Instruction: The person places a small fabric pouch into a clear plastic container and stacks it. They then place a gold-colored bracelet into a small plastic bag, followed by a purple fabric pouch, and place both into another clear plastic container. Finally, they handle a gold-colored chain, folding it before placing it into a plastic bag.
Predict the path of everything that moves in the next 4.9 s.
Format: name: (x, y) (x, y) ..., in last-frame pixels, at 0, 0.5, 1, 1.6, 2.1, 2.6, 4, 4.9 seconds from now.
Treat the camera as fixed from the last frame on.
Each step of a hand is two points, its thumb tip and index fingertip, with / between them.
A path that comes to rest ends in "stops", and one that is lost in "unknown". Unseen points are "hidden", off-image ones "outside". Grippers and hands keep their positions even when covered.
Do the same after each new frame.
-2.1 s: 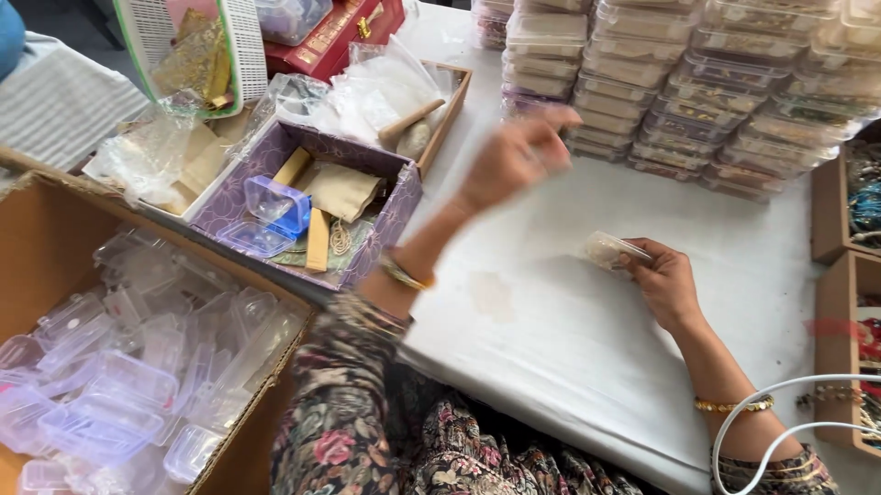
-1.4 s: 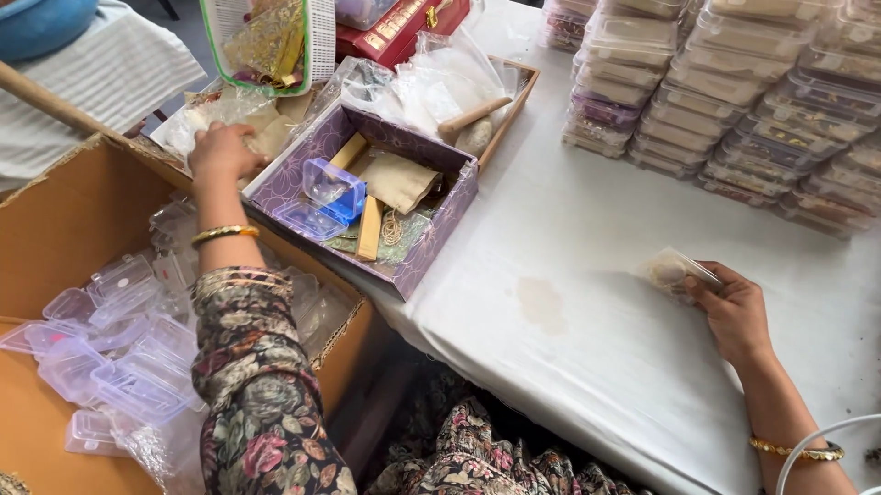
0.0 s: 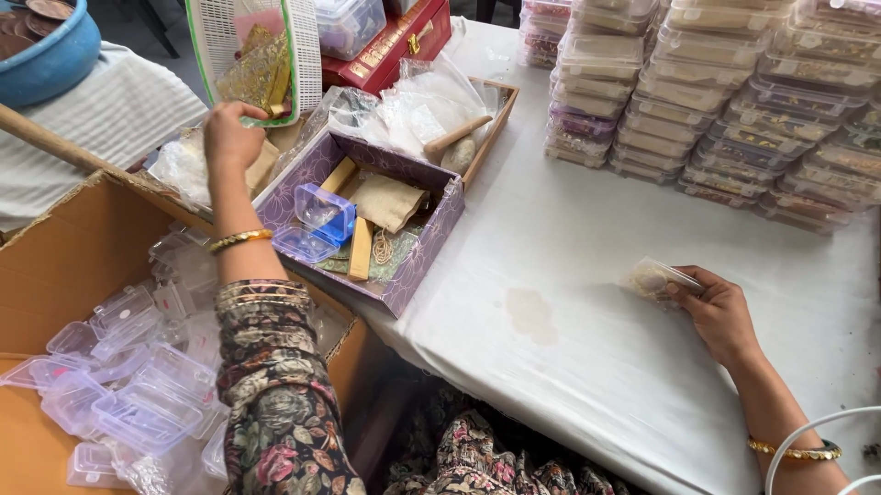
purple sheer pouch with gold trim: hidden (282, 23) (564, 203) (582, 203) (688, 216) (630, 314) (605, 249) (597, 252)
small clear plastic jewelry packet: (659, 281) (663, 282) (714, 267) (721, 268) (767, 262) (765, 264) (748, 264) (725, 266)
left hand: (258, 139)/(261, 120) (293, 35)/(297, 10) (633, 304)/(654, 262) (573, 220)/(578, 213) (675, 238)/(666, 241) (657, 298)/(658, 294) (657, 322)/(655, 300) (652, 332)/(671, 304)
right hand: (670, 286)/(662, 273) (671, 287)/(663, 274) (719, 271)/(717, 261) (723, 271)/(722, 260) (761, 266)/(761, 260) (768, 267)/(771, 262) (751, 269)/(752, 262) (729, 271)/(732, 263)

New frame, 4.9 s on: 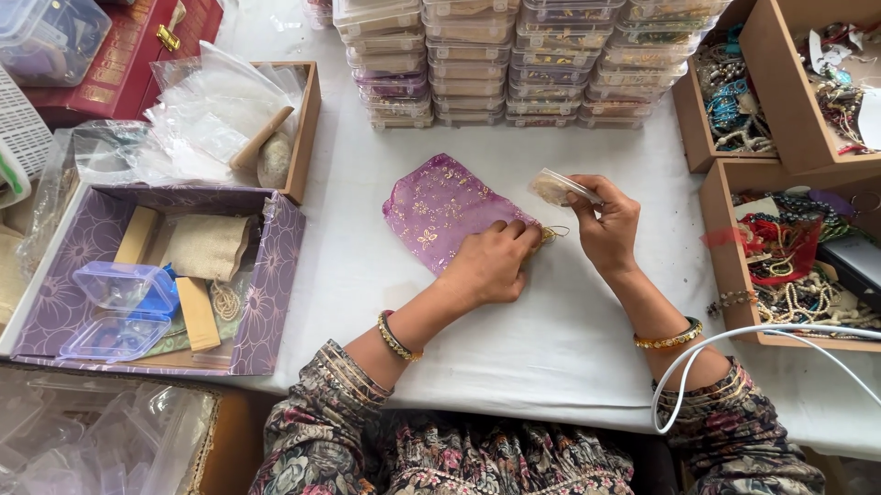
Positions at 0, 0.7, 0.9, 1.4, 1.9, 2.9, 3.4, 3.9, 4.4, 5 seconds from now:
purple sheer pouch with gold trim: (449, 214) (431, 205) (427, 204) (420, 207) (417, 203) (407, 209) (405, 200) (412, 198) (489, 204) (526, 201)
small clear plastic jewelry packet: (563, 188) (518, 222) (505, 229) (471, 223) (444, 219) (406, 218) (398, 211) (400, 207) (499, 231) hidden
left hand: (524, 272)/(531, 240) (494, 206)/(498, 195) (489, 202)/(494, 192) (500, 216)/(511, 209) (526, 253)/(519, 206) (514, 227)/(497, 192) (504, 228)/(491, 198) (485, 229)/(486, 180) (472, 197)/(484, 150) (494, 235)/(484, 162)
right hand: (568, 191)/(568, 182) (538, 223)/(523, 215) (531, 224)/(512, 220) (499, 254)/(496, 255) (501, 279)/(491, 262) (473, 275)/(459, 237) (461, 274)/(450, 246) (536, 192)/(530, 189) (529, 226)/(524, 185) (564, 188)/(554, 189)

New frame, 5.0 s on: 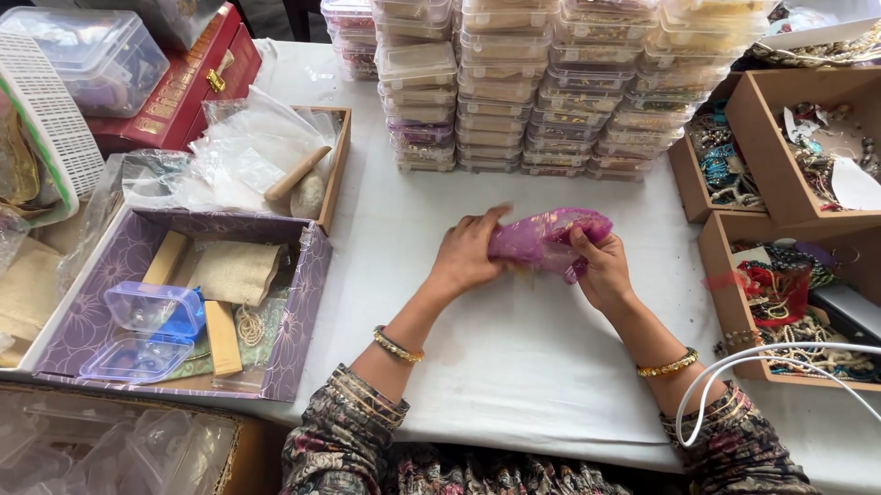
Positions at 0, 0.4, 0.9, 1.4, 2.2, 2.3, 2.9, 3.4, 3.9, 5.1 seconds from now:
purple sheer pouch with gold trim: (546, 238) (556, 228) (547, 229) (553, 236) (539, 262) (538, 262) (542, 264) (529, 241) (550, 249) (527, 260)
small clear plastic jewelry packet: hidden hidden hidden (540, 249) (537, 274) (537, 277) (537, 277) (540, 256) hidden (558, 267)
left hand: (515, 268)/(508, 202) (526, 235)/(538, 223) (534, 216)/(543, 218) (526, 265)/(508, 179) (529, 255)/(519, 252) (528, 258)/(517, 250) (531, 259)/(528, 253) (476, 202)/(469, 177) (551, 262)/(539, 225) (489, 252)/(478, 212)
right hand: (579, 228)/(570, 229) (583, 221)/(567, 215) (578, 238)/(551, 215) (559, 246)/(559, 243) (555, 251)/(549, 253) (557, 249)/(549, 249) (553, 254)/(549, 247) (559, 241)/(558, 239) (558, 249)/(562, 247) (575, 246)/(570, 228)

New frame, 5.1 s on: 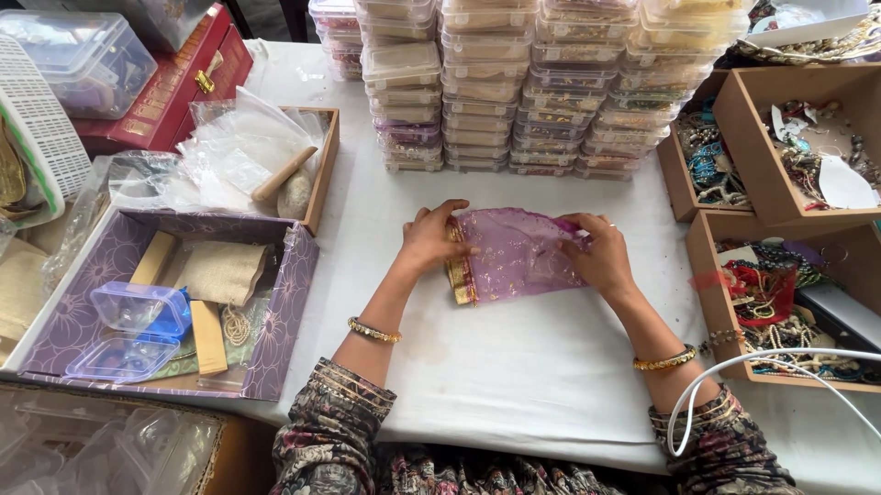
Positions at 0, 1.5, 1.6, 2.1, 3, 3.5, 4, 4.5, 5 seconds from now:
purple sheer pouch with gold trim: (515, 254) (525, 243) (525, 243) (521, 245) (516, 229) (530, 235) (525, 237) (506, 251) (502, 270)
small clear plastic jewelry packet: (546, 261) hidden hidden (547, 268) (525, 238) (522, 251) (518, 264) (531, 269) (530, 283)
left hand: (477, 246)/(466, 207) (486, 264)/(503, 207) (481, 263)/(503, 207) (462, 228)/(474, 202) (474, 206)/(474, 187) (516, 219)/(527, 195) (517, 201)/(526, 182) (454, 232)/(452, 210) (440, 244)/(452, 238)
right hand: (563, 240)/(558, 222) (512, 297)/(530, 278) (514, 290)/(537, 277) (554, 252)/(568, 198) (571, 229)/(578, 226) (565, 238)/(566, 233) (554, 253)/(552, 231) (557, 247)/(555, 227) (575, 257)/(562, 253)

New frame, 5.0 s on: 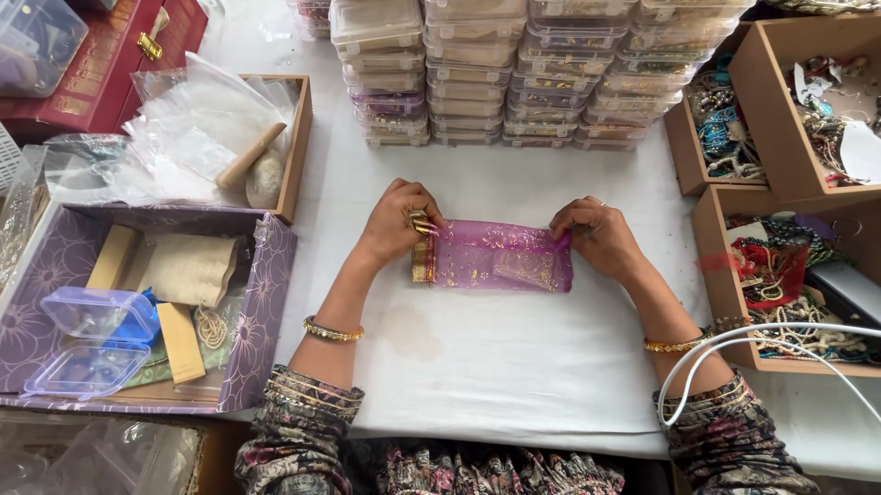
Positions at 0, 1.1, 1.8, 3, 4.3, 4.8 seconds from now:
purple sheer pouch with gold trim: (493, 256) (496, 259) (506, 243) (494, 247) (494, 256) (505, 257)
left hand: (426, 229)/(438, 223) (446, 257)/(436, 223) (454, 232)/(457, 188) (474, 251)/(459, 238) (480, 237)/(479, 232) (486, 257)/(495, 249)
right hand: (571, 238)/(557, 235) (549, 270)/(537, 234) (488, 311)/(469, 265) (494, 309)/(482, 265) (505, 274)/(496, 260) (508, 274)/(503, 228)

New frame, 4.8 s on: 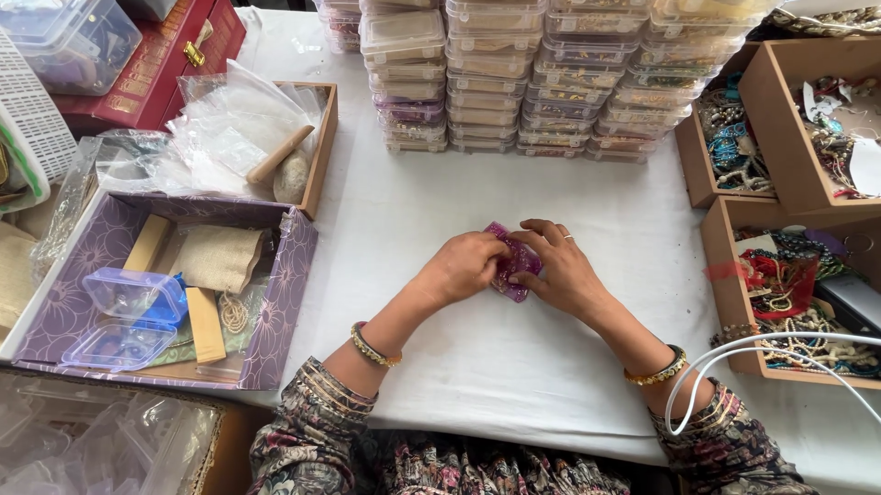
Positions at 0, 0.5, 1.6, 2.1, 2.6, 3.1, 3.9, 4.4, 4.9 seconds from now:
purple sheer pouch with gold trim: (513, 263) (499, 264) (496, 269) (512, 258) (523, 267) (523, 261) (515, 264) (522, 260) (488, 264)
left hand: (495, 262)/(504, 255) (462, 262)/(491, 248) (488, 256)/(488, 248) (495, 246)/(489, 242) (511, 253)/(501, 244) (519, 277)/(522, 219) (517, 257)/(522, 228) (512, 259)/(518, 229) (481, 239)/(502, 221)
right hand: (516, 280)/(512, 235) (501, 305)/(506, 247) (495, 260)/(493, 214) (521, 250)/(520, 235) (526, 248)/(526, 247) (529, 239)/(526, 235) (527, 251)/(527, 234) (544, 231)/(542, 227) (508, 270)/(498, 263)

